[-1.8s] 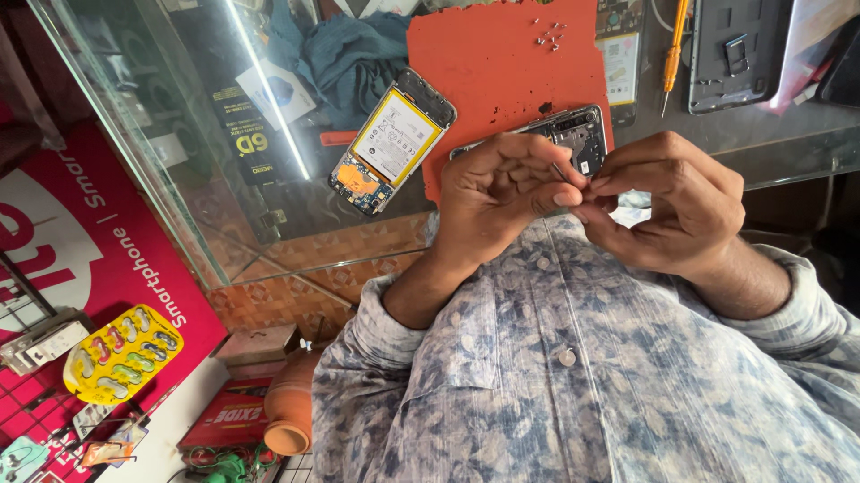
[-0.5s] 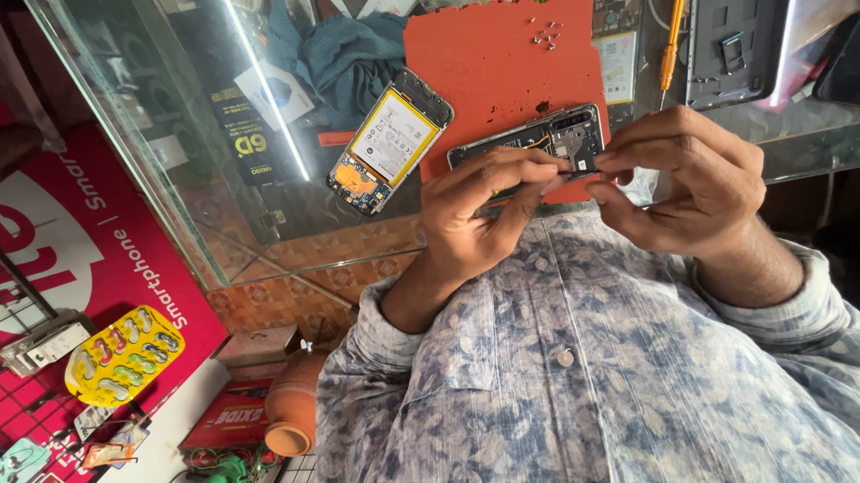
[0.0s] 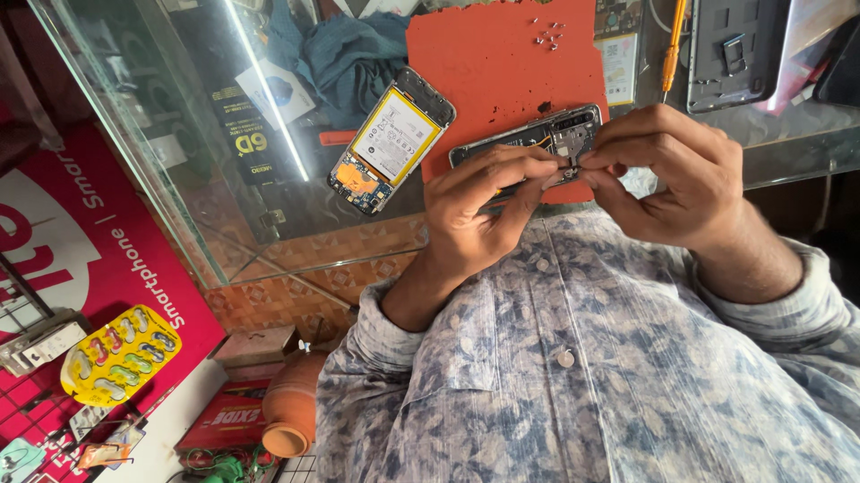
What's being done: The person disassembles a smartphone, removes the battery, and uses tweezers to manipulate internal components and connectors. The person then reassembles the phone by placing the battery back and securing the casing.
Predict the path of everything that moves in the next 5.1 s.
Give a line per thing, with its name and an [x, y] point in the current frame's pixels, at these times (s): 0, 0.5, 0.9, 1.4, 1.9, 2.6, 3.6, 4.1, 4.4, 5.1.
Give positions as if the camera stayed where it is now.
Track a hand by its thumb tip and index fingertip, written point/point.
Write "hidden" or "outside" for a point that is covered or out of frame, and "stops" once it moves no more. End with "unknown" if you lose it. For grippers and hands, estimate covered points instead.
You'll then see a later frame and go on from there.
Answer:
black smartphone with open back and black battery: [528, 156] [528, 156] [528, 156] [528, 156] [528, 156] [528, 156] [538, 158] [538, 158] [538, 160] [548, 155]
small thin metal strip: [570, 168] [552, 115] [547, 115] [543, 117] [545, 117] hidden hidden hidden hidden hidden
left hand: [542, 174]/[546, 161] [497, 133]/[498, 120] [507, 120]/[513, 107] [518, 112]/[519, 96] [535, 117]/[525, 100] [545, 115]/[538, 110] [547, 115]/[536, 109] [555, 111]/[534, 114] [556, 109]/[532, 113] [552, 109]/[539, 107]
right hand: [586, 164]/[597, 155] [578, 121]/[577, 111] [574, 126]/[571, 113] [569, 130]/[565, 115] [574, 131]/[559, 118] [581, 138]/[565, 123] [597, 124]/[590, 110] [588, 140]/[577, 116] [592, 137]/[580, 118] [589, 117]/[587, 106]

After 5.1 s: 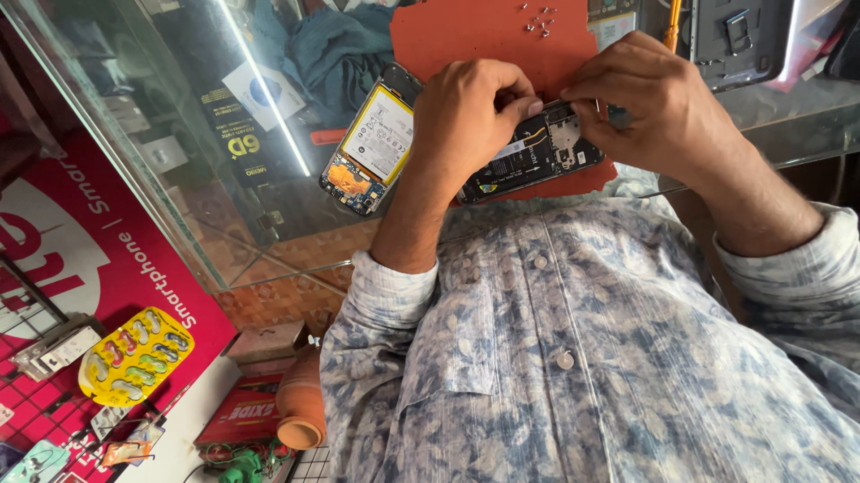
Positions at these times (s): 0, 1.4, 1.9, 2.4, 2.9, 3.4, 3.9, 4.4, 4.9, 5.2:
black smartphone with open back and black battery: [529, 153] [571, 137] [643, 238] [640, 245] [638, 249] [637, 250] [629, 255] [627, 237] stops
left hand: [540, 101]/[527, 99] [589, 182]/[546, 86] [576, 245]/[586, 183] [574, 232]/[583, 204] [566, 218]/[587, 202] [566, 220]/[590, 204] [570, 233]/[575, 229] [593, 244]/[587, 221] [605, 252]/[602, 219] [603, 253]/[602, 218]
right hand: [579, 108]/[577, 96] [605, 101]/[620, 36] [659, 149]/[652, 103] [658, 170]/[646, 121] [657, 176]/[645, 114] [658, 169]/[647, 112] [654, 196]/[638, 147] [639, 221]/[649, 147] [631, 223]/[635, 188] [623, 232]/[628, 190]

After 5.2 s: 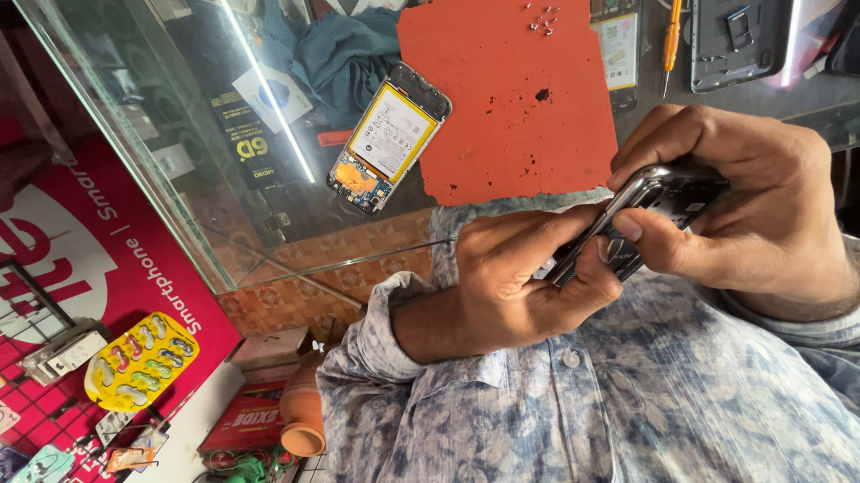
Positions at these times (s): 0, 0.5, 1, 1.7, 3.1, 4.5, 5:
black smartphone with open back and black battery: [629, 229] [631, 227] [633, 229] [632, 226] [647, 221] [590, 171] [521, 153]
left hand: [608, 243]/[606, 208] [611, 243]/[602, 213] [620, 250]/[603, 213] [622, 256]/[607, 221] [625, 249]/[648, 202] [542, 171]/[579, 114] [514, 134]/[543, 98]
right hand: [627, 223]/[632, 182] [618, 212]/[634, 175] [648, 237]/[635, 210] [649, 231]/[638, 209] [675, 219]/[661, 195] [610, 121]/[607, 96] [568, 106]/[566, 91]

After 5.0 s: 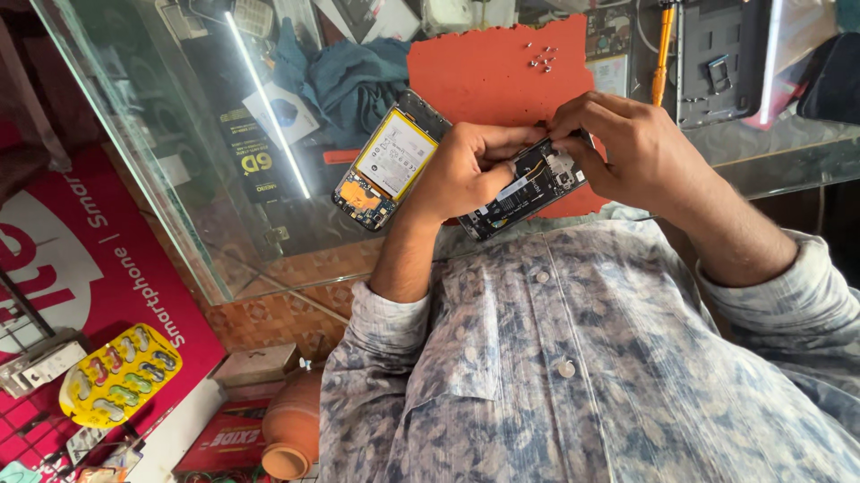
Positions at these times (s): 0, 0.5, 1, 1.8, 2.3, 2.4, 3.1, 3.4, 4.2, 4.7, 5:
black smartphone with open back and black battery: [521, 185] [502, 170] [504, 167] [524, 164] [522, 165] [519, 166] stops
small thin metal strip: hidden hidden hidden [570, 116] [542, 124] [538, 126] [526, 133] [521, 132] hidden hidden hidden
left hand: [515, 167]/[543, 137] [502, 141]/[523, 109] [506, 141]/[523, 110] [508, 156]/[525, 112] [504, 156]/[522, 106] [504, 156]/[517, 105] [490, 131]/[492, 117] [499, 132]/[497, 117] [506, 143]/[514, 130] stops
right hand: [567, 145]/[566, 132] [539, 148]/[531, 131] [553, 139]/[540, 127] [600, 118]/[588, 108] [577, 134]/[562, 123] [574, 133]/[555, 122] [571, 137]/[539, 133] [568, 143]/[536, 134] [566, 141]/[540, 134] stops

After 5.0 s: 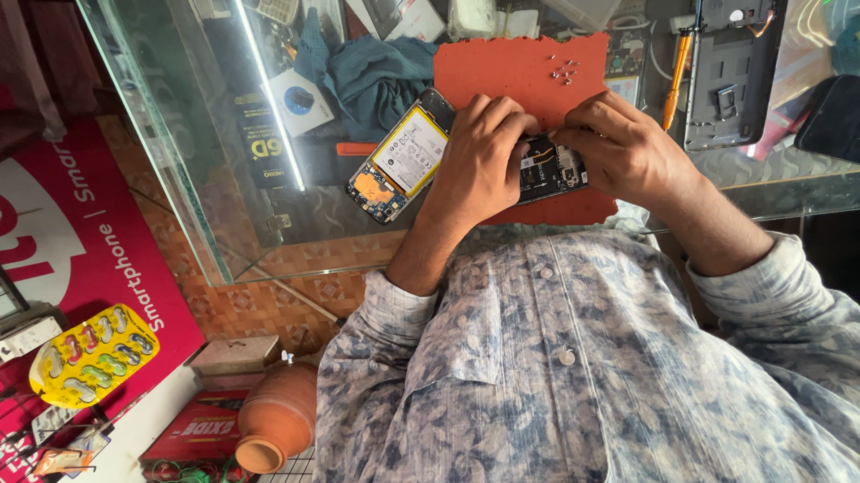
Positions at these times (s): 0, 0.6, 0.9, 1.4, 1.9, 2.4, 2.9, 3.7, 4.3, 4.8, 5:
black smartphone with open back and black battery: [525, 170] [525, 170] [534, 167] [545, 166] stops
left hand: [519, 148]/[528, 134] [520, 143]/[528, 129] [535, 134]/[528, 130] [545, 129]/[536, 127] [554, 127]/[537, 128] [554, 131]/[539, 129] [556, 126]/[538, 126] [554, 127]/[540, 126] [551, 128]/[538, 129] [550, 129]/[536, 131] [553, 135]/[534, 133]
right hand: [584, 146]/[557, 138] [574, 147]/[553, 133] [577, 151]/[547, 135] [604, 139]/[577, 126] [605, 143]/[577, 128] [599, 149]/[574, 130] [606, 134]/[591, 118] [584, 118]/[589, 107] [579, 121]/[595, 109] [583, 131]/[587, 116] [578, 131]/[591, 119]

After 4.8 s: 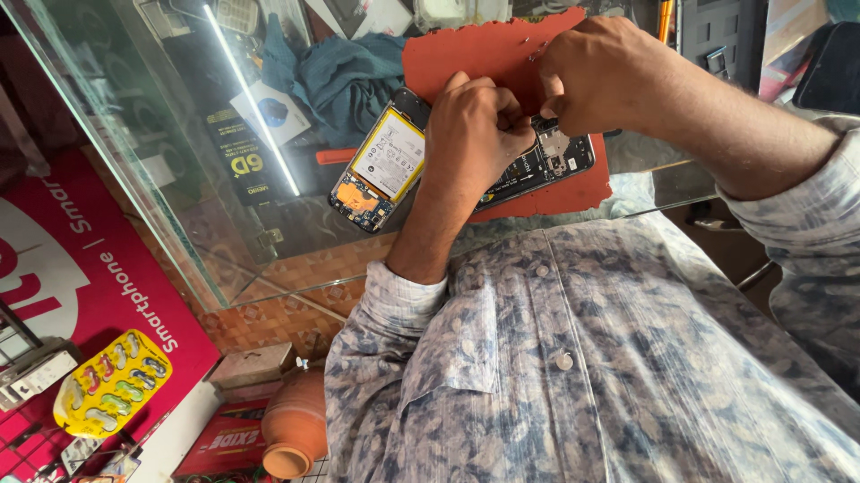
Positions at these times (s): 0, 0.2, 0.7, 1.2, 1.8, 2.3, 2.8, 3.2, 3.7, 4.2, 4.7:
black smartphone with open back and black battery: [527, 160] [527, 160] [526, 159] [526, 159] [517, 162] [507, 175] [507, 175] [507, 175] [511, 167] [509, 150] [516, 133]
small thin metal strip: hidden hidden hidden hidden hidden hidden hidden [564, 203] [589, 70] hidden hidden
left hand: [523, 120]/[508, 125] [527, 127]/[507, 127] [526, 126]/[506, 124] [510, 135]/[510, 114] [513, 142]/[507, 121] [504, 144]/[511, 127] [559, 231]/[561, 225] [569, 229]/[563, 221] [519, 214]/[491, 133] [526, 179]/[499, 117] [528, 165]/[492, 111]
right hand: [559, 117]/[562, 102] [553, 119]/[566, 104] [542, 125]/[563, 105] [561, 119]/[561, 105] [550, 124]/[557, 109] [575, 138]/[580, 120] [590, 186]/[604, 157] [577, 205]/[603, 194] [610, 83]/[624, 88] [568, 126]/[568, 112] [559, 130]/[561, 117]

